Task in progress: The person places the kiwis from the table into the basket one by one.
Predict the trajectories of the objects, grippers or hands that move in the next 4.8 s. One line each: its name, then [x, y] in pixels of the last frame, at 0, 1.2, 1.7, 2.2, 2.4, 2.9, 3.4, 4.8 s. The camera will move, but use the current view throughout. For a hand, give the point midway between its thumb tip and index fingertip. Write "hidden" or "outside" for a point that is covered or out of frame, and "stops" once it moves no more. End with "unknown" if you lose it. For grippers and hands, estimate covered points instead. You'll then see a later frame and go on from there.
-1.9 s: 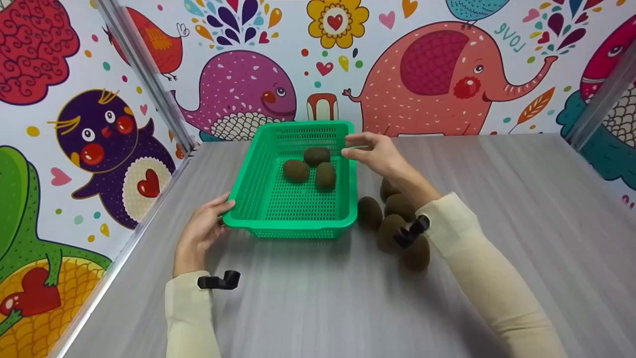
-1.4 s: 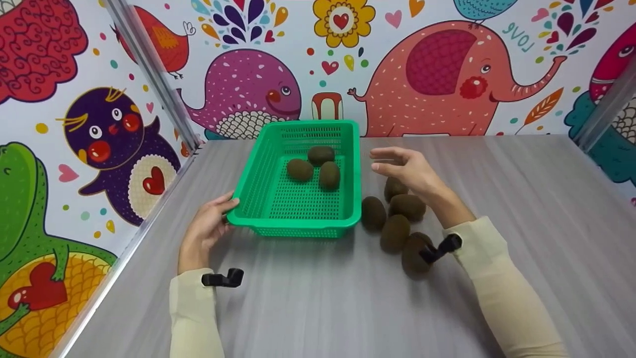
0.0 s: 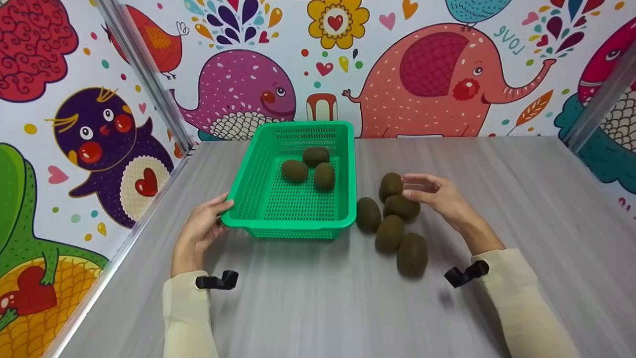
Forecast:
brown kiwi: [401, 207] [401, 207] [401, 207] [401, 207] [401, 207] [404, 205] [406, 200] [400, 184]
right hand: [402, 190] [406, 204] [405, 207] [406, 211] [406, 210] [407, 208] [409, 203] [404, 184]

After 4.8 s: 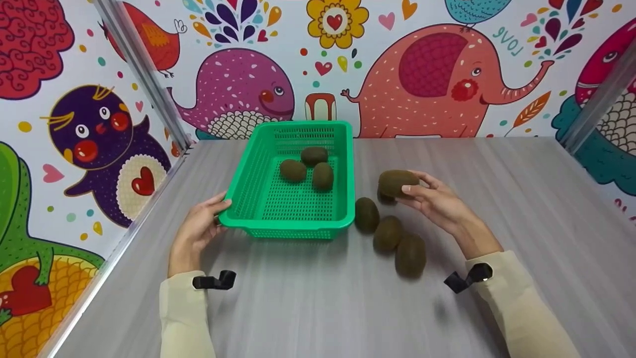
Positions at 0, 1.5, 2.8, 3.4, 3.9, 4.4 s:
brown kiwi: [399, 184] [356, 165] [316, 156] [297, 159] [299, 173] [272, 201]
right hand: [403, 184] [360, 166] [317, 155] [302, 159] [310, 169] [297, 170]

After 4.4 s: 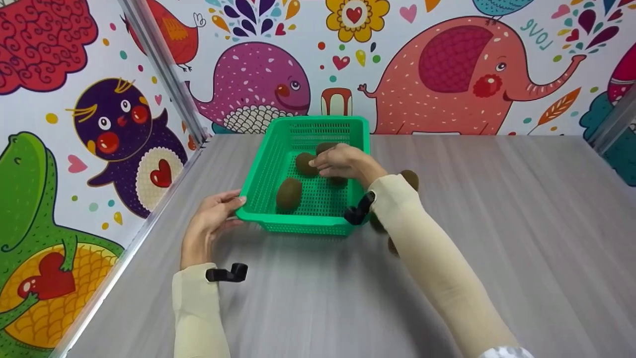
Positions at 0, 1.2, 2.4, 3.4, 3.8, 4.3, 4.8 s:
right hand: [312, 166] [343, 180] [403, 160] [414, 174] [411, 181] [413, 179] [409, 185]

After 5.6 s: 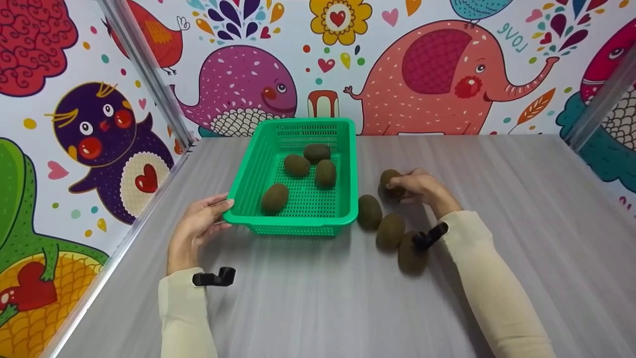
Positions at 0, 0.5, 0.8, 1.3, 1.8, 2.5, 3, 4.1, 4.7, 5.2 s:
brown kiwi: [392, 185] [391, 171] [387, 162] [381, 152] [368, 146] [336, 151] [321, 153] [300, 166] [293, 167] [277, 178]
right hand: [390, 191] [393, 174] [390, 163] [385, 152] [375, 146] [341, 149] [324, 150] [303, 167] [298, 165] [301, 161]

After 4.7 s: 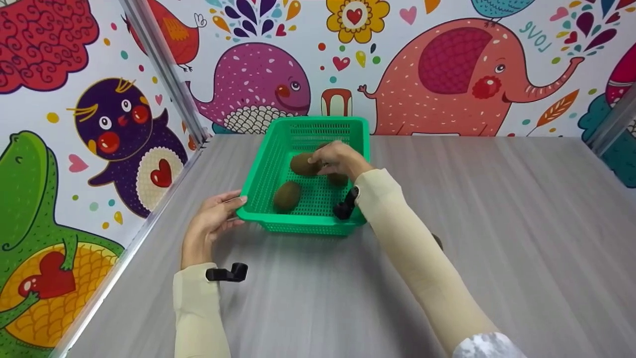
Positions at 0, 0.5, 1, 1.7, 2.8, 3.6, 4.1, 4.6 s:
brown kiwi: [306, 165] [290, 176] stops
large brown kiwi: [437, 243] [437, 243] [437, 243] [437, 243] [437, 243] [437, 243] [437, 243] [439, 257]
right hand: [311, 164] [313, 160] [312, 158] [336, 161] [411, 197] [430, 229] [427, 242] [427, 250]

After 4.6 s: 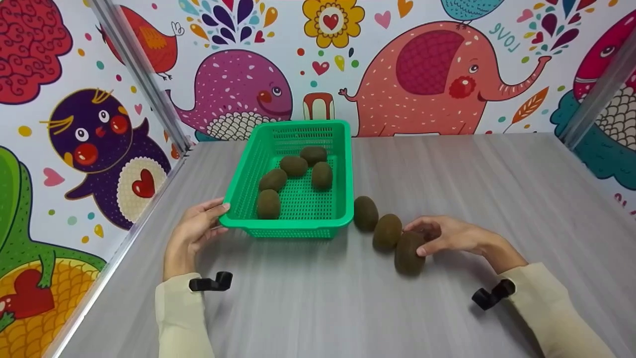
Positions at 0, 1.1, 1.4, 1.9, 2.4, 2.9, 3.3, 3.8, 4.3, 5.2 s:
large brown kiwi: [410, 253] [414, 254] [416, 252] [416, 233] [410, 222] [408, 209] [395, 197] [374, 187] [351, 186] [321, 174]
right hand: [410, 247] [413, 253] [416, 252] [418, 236] [413, 225] [410, 213] [398, 200] [377, 190] [356, 187] [327, 174]

